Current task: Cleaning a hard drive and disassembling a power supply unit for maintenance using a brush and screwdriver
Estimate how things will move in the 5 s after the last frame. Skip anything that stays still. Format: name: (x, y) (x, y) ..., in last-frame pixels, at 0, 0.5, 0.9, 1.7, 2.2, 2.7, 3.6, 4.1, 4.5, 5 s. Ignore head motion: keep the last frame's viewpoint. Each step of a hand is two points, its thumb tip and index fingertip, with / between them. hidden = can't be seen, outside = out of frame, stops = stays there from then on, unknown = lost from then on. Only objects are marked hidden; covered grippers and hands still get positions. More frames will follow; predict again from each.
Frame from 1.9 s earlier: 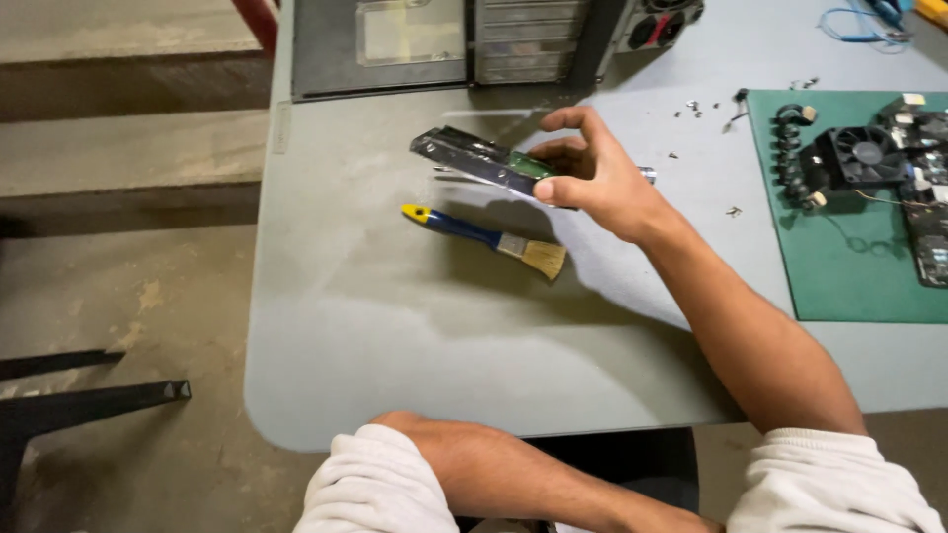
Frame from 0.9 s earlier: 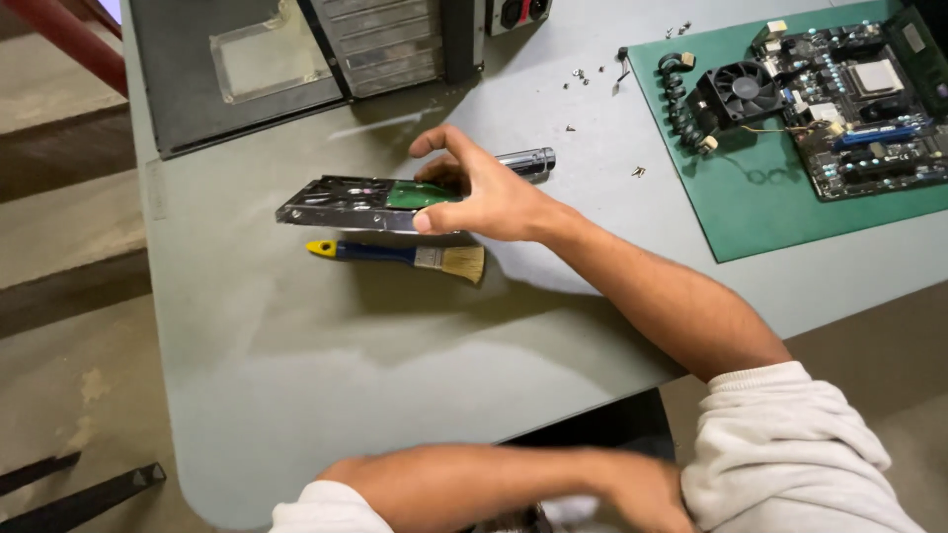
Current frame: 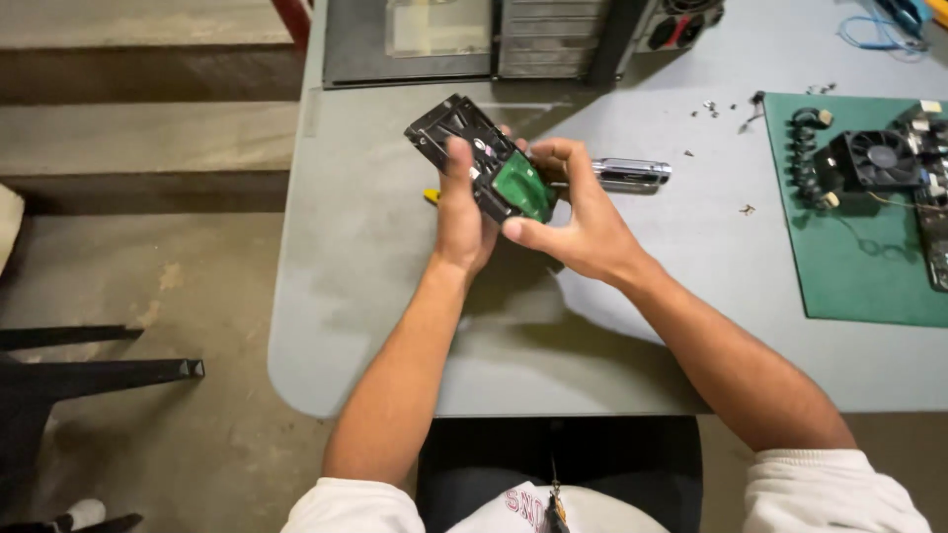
hard drive with green circuit board: (481, 160) (401, 162) (425, 171) (410, 180) (403, 174) (410, 176) (423, 178) (444, 177) (449, 182) (460, 182)
blue and yellow paintbrush: (434, 197) (519, 228) (656, 98) (594, 209) (599, 202) (599, 206) (641, 157) (632, 145) (614, 171) (614, 191)
left hand: (458, 146)/(487, 124) (307, 153)/(396, 116) (331, 162)/(417, 133) (329, 175)/(392, 135) (323, 173)/(384, 126) (331, 172)/(393, 127) (345, 166)/(422, 125) (384, 165)/(451, 123) (405, 164)/(460, 121) (399, 155)/(481, 131)
right hand: (512, 227)/(538, 146) (536, 249)/(537, 221) (598, 144)/(616, 125) (517, 191)/(494, 169) (511, 189)/(489, 173) (513, 201)/(491, 185) (544, 155)/(544, 122) (529, 181)/(522, 156) (507, 210)/(498, 183) (511, 248)/(509, 230)

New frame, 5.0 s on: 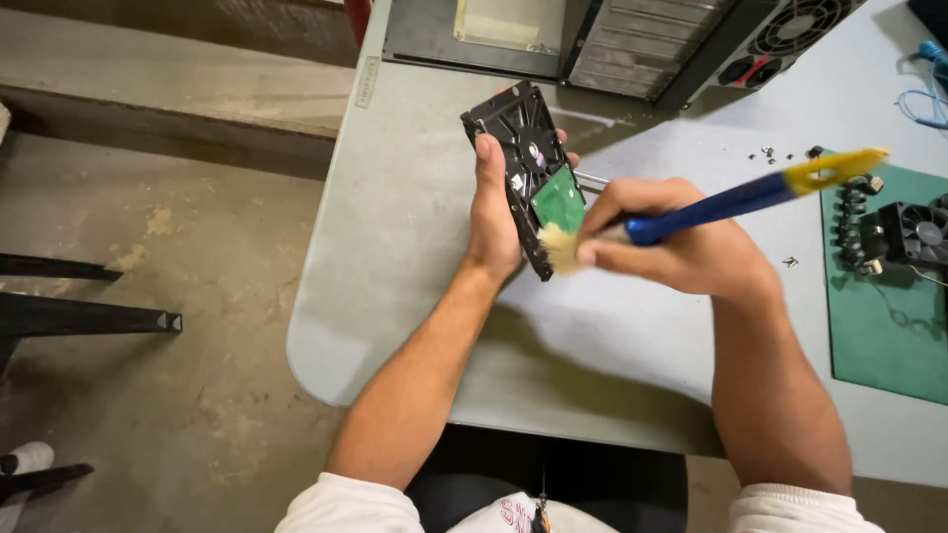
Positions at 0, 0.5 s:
hard drive with green circuit board: (529, 175) (572, 194)
blue and yellow paintbrush: (699, 213) (721, 213)
left hand: (476, 136)/(558, 126) (534, 166)/(566, 111)
right hand: (576, 252)/(577, 234) (603, 239)/(605, 218)

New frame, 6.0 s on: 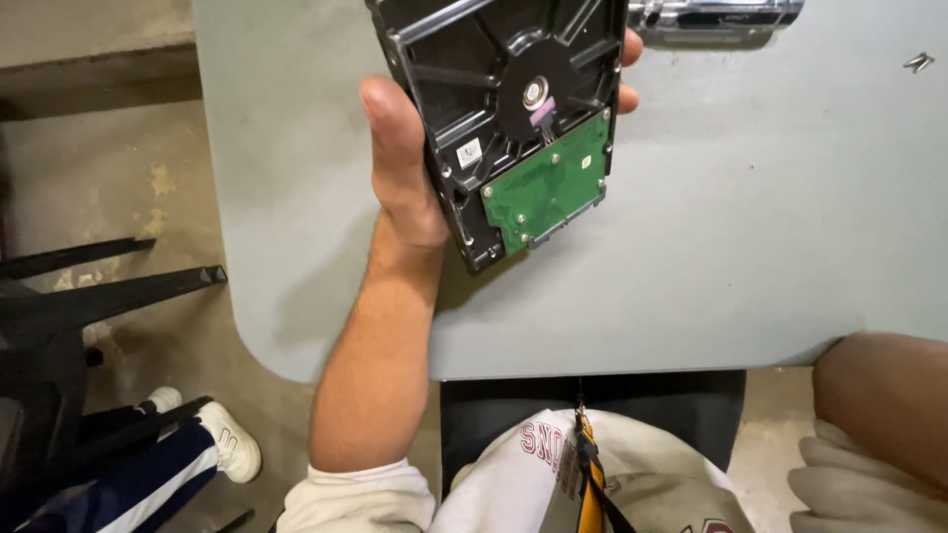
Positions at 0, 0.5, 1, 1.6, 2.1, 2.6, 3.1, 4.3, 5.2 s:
hard drive with green circuit board: (511, 118) (503, 105) (497, 100) (560, 154) (515, 150) (521, 133) (522, 144) (498, 130) (465, 89)
blue and yellow paintbrush: hidden hidden outside (927, 82) outside outside (862, 242) (783, 114) (661, 265)
left hand: (377, 87)/(528, 18) (371, 84)/outside (340, 76)/outside (463, 129)/outside (342, 136)/outside (362, 114)/outside (374, 98)/(557, 32) (320, 91)/outside (316, 43)/outside

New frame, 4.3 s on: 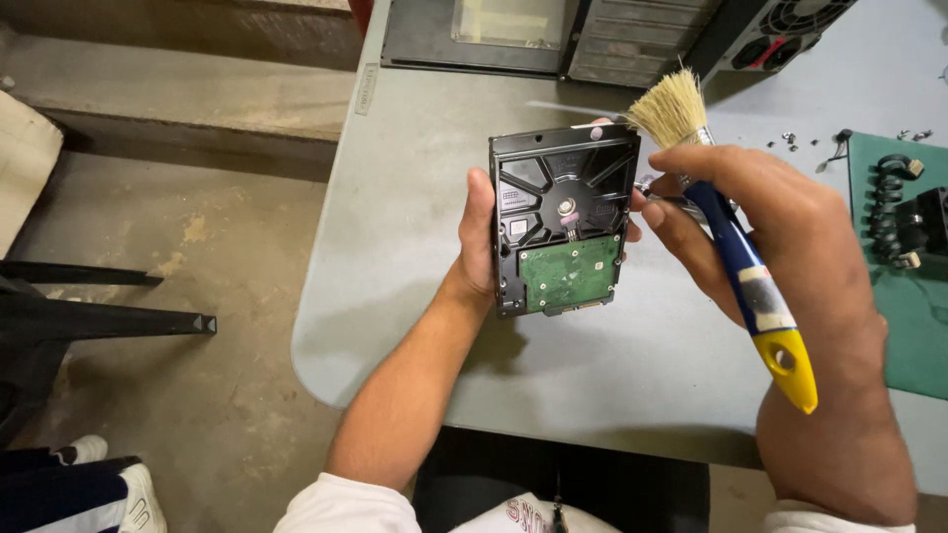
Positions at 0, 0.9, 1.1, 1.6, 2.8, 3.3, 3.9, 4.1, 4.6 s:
hard drive with green circuit board: (563, 221) (539, 198) (540, 196) (501, 181) (522, 170) (533, 178) (553, 189) (570, 191) (576, 181)
blue and yellow paintbrush: (726, 237) (658, 312) (624, 258) (643, 192) (687, 177) (686, 213) (744, 169) (715, 230) (824, 173)
left hand: (474, 174)/(616, 159) (458, 153)/(584, 140) (464, 156)/(586, 153) (419, 139)/(514, 137) (454, 143)/(541, 113) (468, 151)/(565, 133) (478, 152)/(575, 128) (503, 167)/(589, 163) (559, 239)/(577, 117)
right hand: (644, 212)/(658, 166) (577, 317)/(556, 289) (582, 259)/(593, 233) (618, 216)/(616, 201) (619, 175)/(617, 193) (584, 220)/(582, 187) (647, 145)/(680, 113) (604, 224)/(602, 193) (710, 139)/(749, 85)

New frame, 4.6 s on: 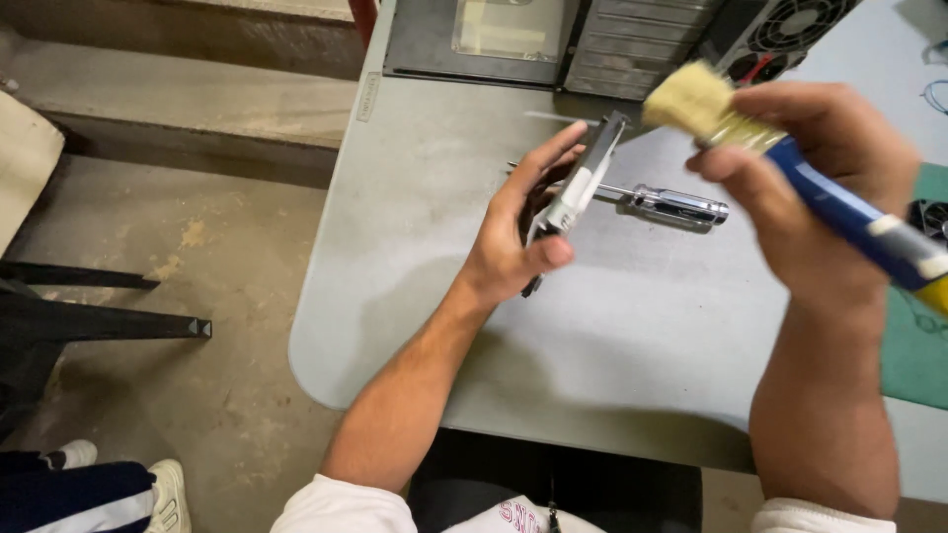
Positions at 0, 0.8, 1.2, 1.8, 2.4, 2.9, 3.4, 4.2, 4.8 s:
hard drive with green circuit board: (578, 192) (583, 200) (578, 207) (535, 204) (549, 210) (522, 187) (512, 192) (538, 205) (543, 203)
blue and yellow paintbrush: (815, 190) (830, 186) (773, 251) (659, 240) (634, 294) (758, 193) (686, 245) (681, 266) (667, 216)
left hand: (561, 249)/(578, 132) (570, 278)/(591, 151) (565, 262)/(589, 146) (490, 167)/(568, 160) (466, 149)/(577, 149) (419, 147)/(531, 120) (419, 152)/(523, 125) (465, 147)/(552, 141) (463, 150)/(570, 145)
right hand: (706, 155)/(743, 104) (726, 130)/(723, 124) (646, 230)/(643, 189) (571, 222)/(574, 176) (579, 328)/(555, 317) (651, 204)/(660, 182) (588, 233)/(577, 205) (593, 283)/(567, 253) (622, 236)/(609, 238)

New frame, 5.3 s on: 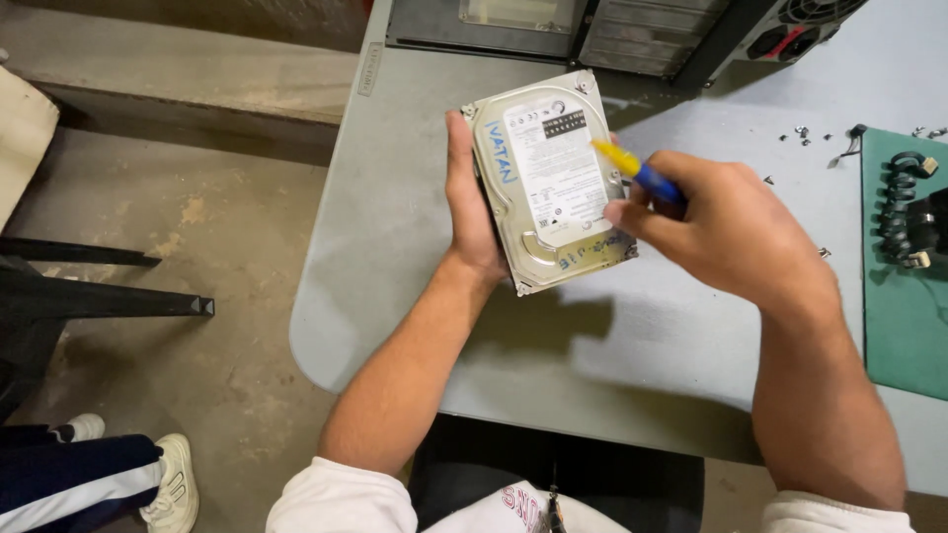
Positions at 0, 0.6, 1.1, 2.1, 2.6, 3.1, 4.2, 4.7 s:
hard drive with green circuit board: (548, 181) (573, 170) (523, 155) (499, 141) (503, 144) (523, 183) outside (912, 50)
blue and yellow paintbrush: (659, 187) (682, 165) (769, 131) (749, 176) (763, 169) (772, 153) outside (938, 97)
left hand: (450, 117)/(579, 108) (517, 116)/(564, 125) (472, 134)/(513, 116) (434, 132)/(470, 97) (447, 132)/(483, 107) (478, 143)/(532, 128) (628, 230)/(622, 204) (631, 235)/(625, 218)
right hand: (617, 210)/(652, 223) (630, 141)/(656, 195) (725, 100)/(698, 104) (703, 134)/(666, 139) (701, 145)/(676, 141) (769, 125)/(705, 135) outside outside

